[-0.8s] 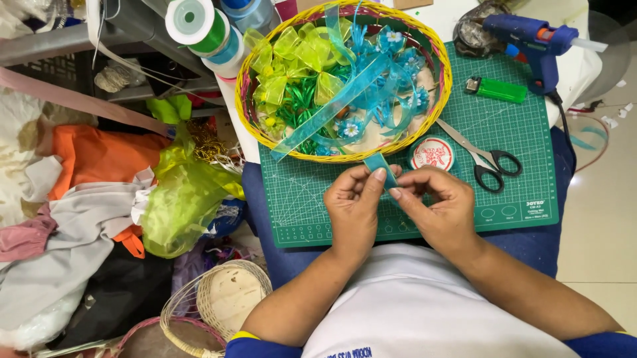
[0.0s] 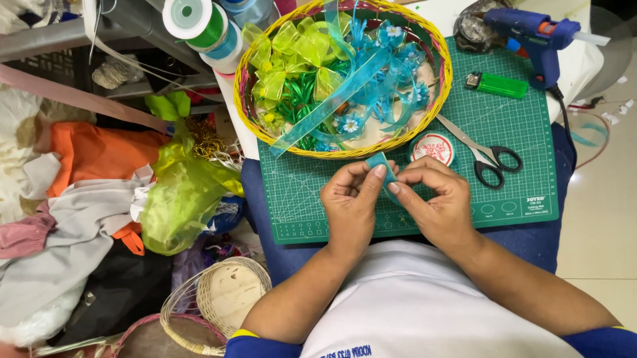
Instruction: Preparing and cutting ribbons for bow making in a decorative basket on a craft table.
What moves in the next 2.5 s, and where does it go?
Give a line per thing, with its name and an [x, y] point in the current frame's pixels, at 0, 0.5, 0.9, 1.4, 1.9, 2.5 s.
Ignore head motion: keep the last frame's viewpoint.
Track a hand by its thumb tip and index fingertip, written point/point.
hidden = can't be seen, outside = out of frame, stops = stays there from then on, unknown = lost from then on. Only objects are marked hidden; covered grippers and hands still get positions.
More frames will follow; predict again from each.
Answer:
sheer blue ribbon: [383, 170] [354, 169] [331, 160] [316, 158] [310, 158] [314, 164]
ribbon spool with red and white label: [432, 151] [432, 151] [423, 157] [418, 158] stops
left hand: [386, 168]/[385, 165] [329, 153]/[332, 156] [280, 137]/[285, 139] [249, 136]/[255, 136] [237, 140]/[245, 139] [232, 150]/[233, 147]
right hand: [391, 183]/[393, 182] [391, 186]/[390, 176] [391, 190]/[391, 173] [393, 185]/[395, 166] [388, 184]/[392, 162] [395, 184]/[399, 161]

